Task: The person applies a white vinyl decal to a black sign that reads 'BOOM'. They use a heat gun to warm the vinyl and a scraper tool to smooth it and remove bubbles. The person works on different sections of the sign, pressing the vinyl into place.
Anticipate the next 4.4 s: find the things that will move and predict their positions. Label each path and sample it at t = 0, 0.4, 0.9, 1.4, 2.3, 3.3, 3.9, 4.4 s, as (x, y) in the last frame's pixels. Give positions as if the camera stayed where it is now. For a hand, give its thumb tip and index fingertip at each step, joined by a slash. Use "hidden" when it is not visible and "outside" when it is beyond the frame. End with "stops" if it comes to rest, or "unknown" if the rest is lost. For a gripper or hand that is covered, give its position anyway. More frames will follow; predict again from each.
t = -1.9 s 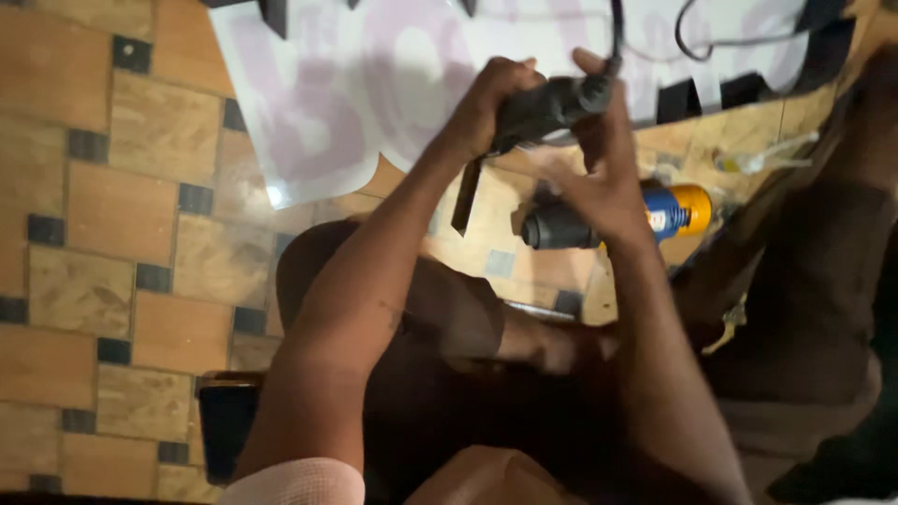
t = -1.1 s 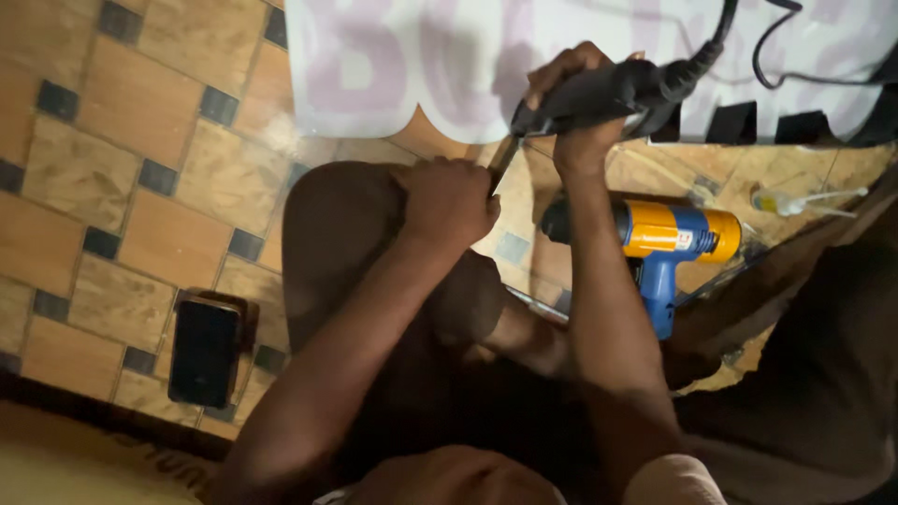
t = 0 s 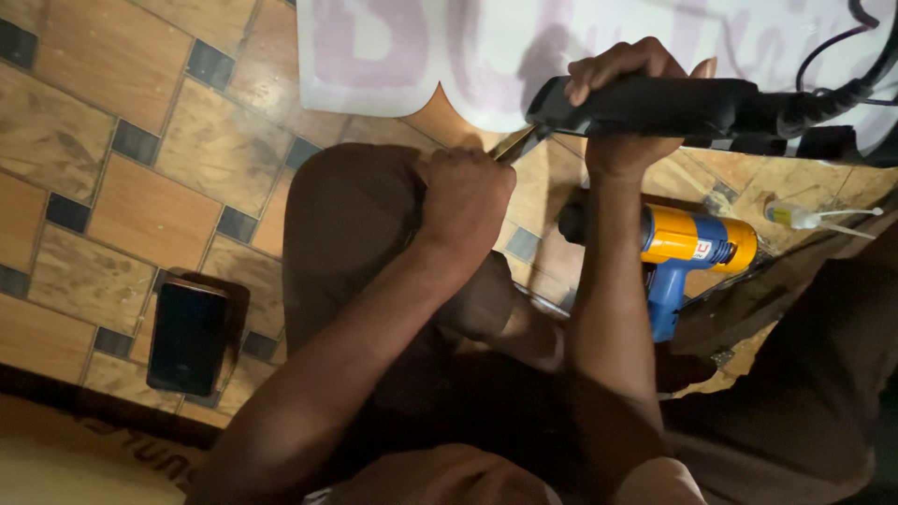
black corded hair straightener: (648, 107) (650, 108) (643, 106) (632, 106) (620, 147) (634, 151) (642, 150) (609, 156)
black plastic edging strip: (516, 146) (515, 145) (513, 144) (518, 148) (507, 152) (525, 147) (539, 145) (518, 162)
left hand: (486, 188)/(487, 190) (477, 182)/(479, 180) (485, 178)/(487, 186) (485, 183)/(473, 171) (482, 179)/(476, 174) (514, 180)/(511, 146) (530, 190)/(521, 143) (501, 181)/(500, 186)
right hand: (721, 74)/(611, 83) (724, 77)/(609, 81) (728, 90)/(607, 79) (727, 83)/(594, 85) (711, 138)/(596, 115) (694, 156)/(617, 120) (719, 149)/(618, 117) (674, 155)/(589, 118)

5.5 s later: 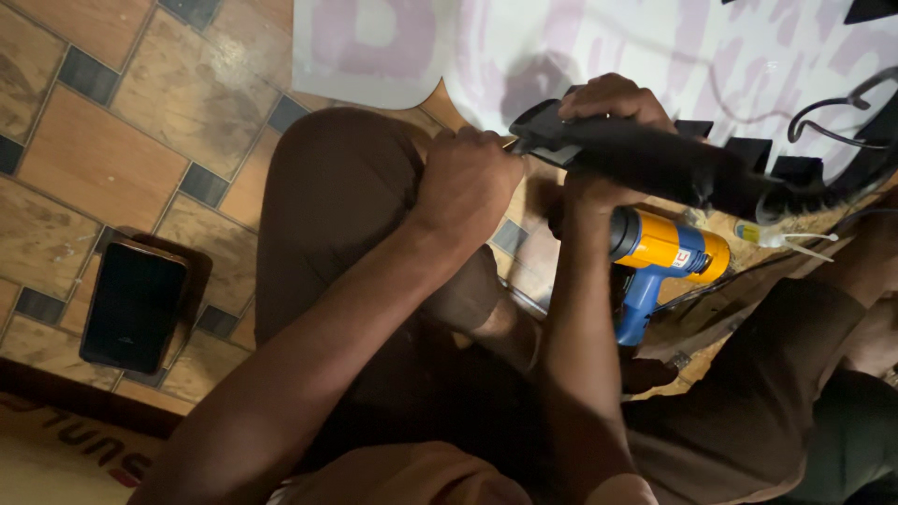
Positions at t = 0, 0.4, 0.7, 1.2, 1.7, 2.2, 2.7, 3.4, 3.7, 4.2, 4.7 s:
black corded hair straightener: (629, 154) (627, 164) (619, 159) (625, 162) (631, 163) (639, 163) (614, 163) (611, 147) (622, 152) (629, 149) (606, 152)
black plastic edging strip: (515, 146) (513, 146) (510, 144) (514, 142) (519, 144) hidden hidden (513, 136) (523, 139) (543, 146) (530, 139)
left hand: (497, 172)/(496, 176) (509, 171)/(504, 175) (502, 174)/(503, 179) (506, 169)/(510, 172) (507, 176)/(506, 177) (521, 162)/(521, 131) (515, 162)/(512, 139) (485, 162)/(491, 155) (494, 156)/(495, 165) (495, 140)/(497, 144) (485, 138)/(491, 142)
right hand: (681, 154)/(591, 113) (663, 169)/(590, 124) (668, 155)/(585, 118) (672, 161)/(589, 116) (652, 159)/(611, 116) (633, 162)/(590, 112) (670, 163)/(572, 119) (555, 169)/(550, 133) (604, 200)/(556, 133) (571, 180)/(565, 114) (537, 174)/(538, 131)

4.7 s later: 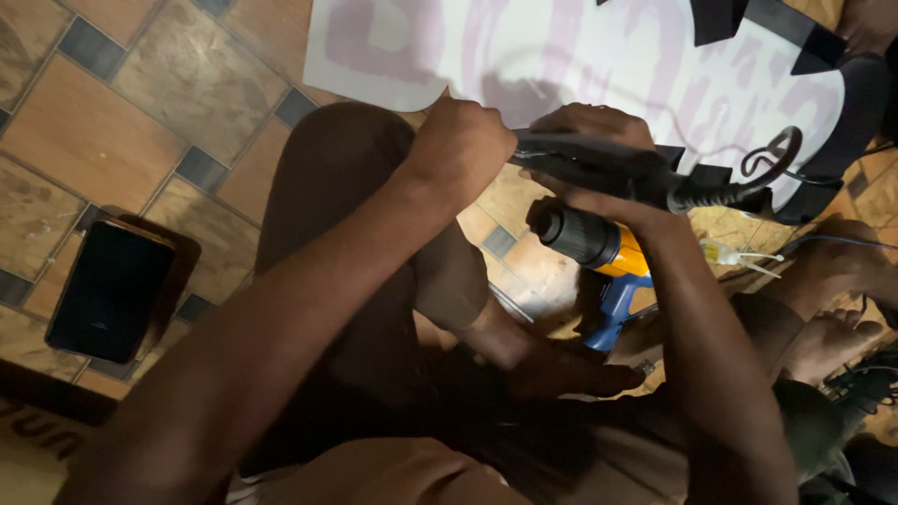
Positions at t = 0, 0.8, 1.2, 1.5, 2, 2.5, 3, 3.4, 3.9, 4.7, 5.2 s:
black corded hair straightener: (592, 164) (578, 154) (577, 159) (577, 159) (577, 161) (576, 165) (589, 170) (611, 171) (625, 154) (623, 159) (631, 157)
left hand: (477, 146)/(483, 150) (476, 130)/(477, 138) (473, 135)/(476, 140) (471, 135)/(475, 141) (475, 132)/(476, 139) (476, 133)/(477, 142) (481, 137)/(484, 145) (481, 137)/(485, 146) (481, 149)/(484, 157) (482, 168)/(479, 175) (495, 173)/(487, 173)
right hand: (529, 180)/(532, 140) (524, 172)/(537, 138) (521, 174)/(535, 140) (521, 174)/(533, 139) (521, 174)/(534, 140) (526, 186)/(528, 147) (525, 183)/(532, 139) (562, 181)/(563, 135) (587, 164)/(568, 124) (568, 158)/(564, 121) (577, 172)/(568, 128)

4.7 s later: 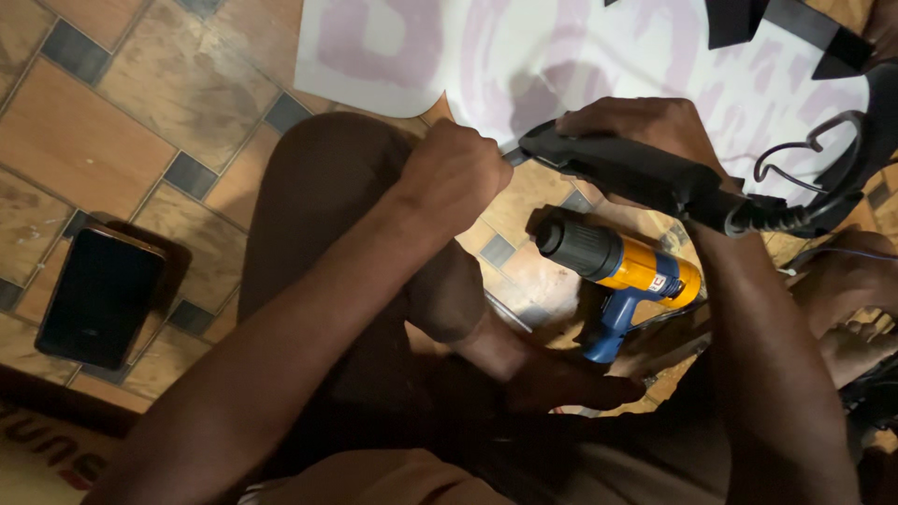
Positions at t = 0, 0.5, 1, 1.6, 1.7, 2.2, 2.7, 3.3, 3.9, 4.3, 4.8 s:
black corded hair straightener: (627, 171) (634, 173) (647, 167) (646, 163) (645, 162) (644, 161) (649, 162) (628, 179) (753, 175) (713, 52) (665, 30)
black plastic edging strip: (515, 156) (524, 160) (527, 163) (527, 162) (527, 162) (527, 162) (528, 163) (527, 163) (536, 147) (512, 149) (510, 151)
left hand: (481, 176)/(478, 183) (494, 182)/(486, 181) (504, 183)/(500, 186) (492, 181)/(488, 185) (493, 180)/(487, 183) (490, 181)/(491, 184) (495, 180)/(491, 185) (490, 178)/(488, 179) (476, 171)/(477, 177) (439, 174)/(449, 175) (443, 175)/(451, 176)
right hand: (569, 169)/(566, 130) (578, 187)/(569, 140) (596, 164)/(579, 128) (592, 161)/(581, 115) (595, 158)/(580, 115) (596, 157)/(579, 114) (582, 162)/(586, 118) (578, 190)/(569, 132) (689, 215)/(752, 120) (676, 57)/(727, 44) (626, 34)/outside

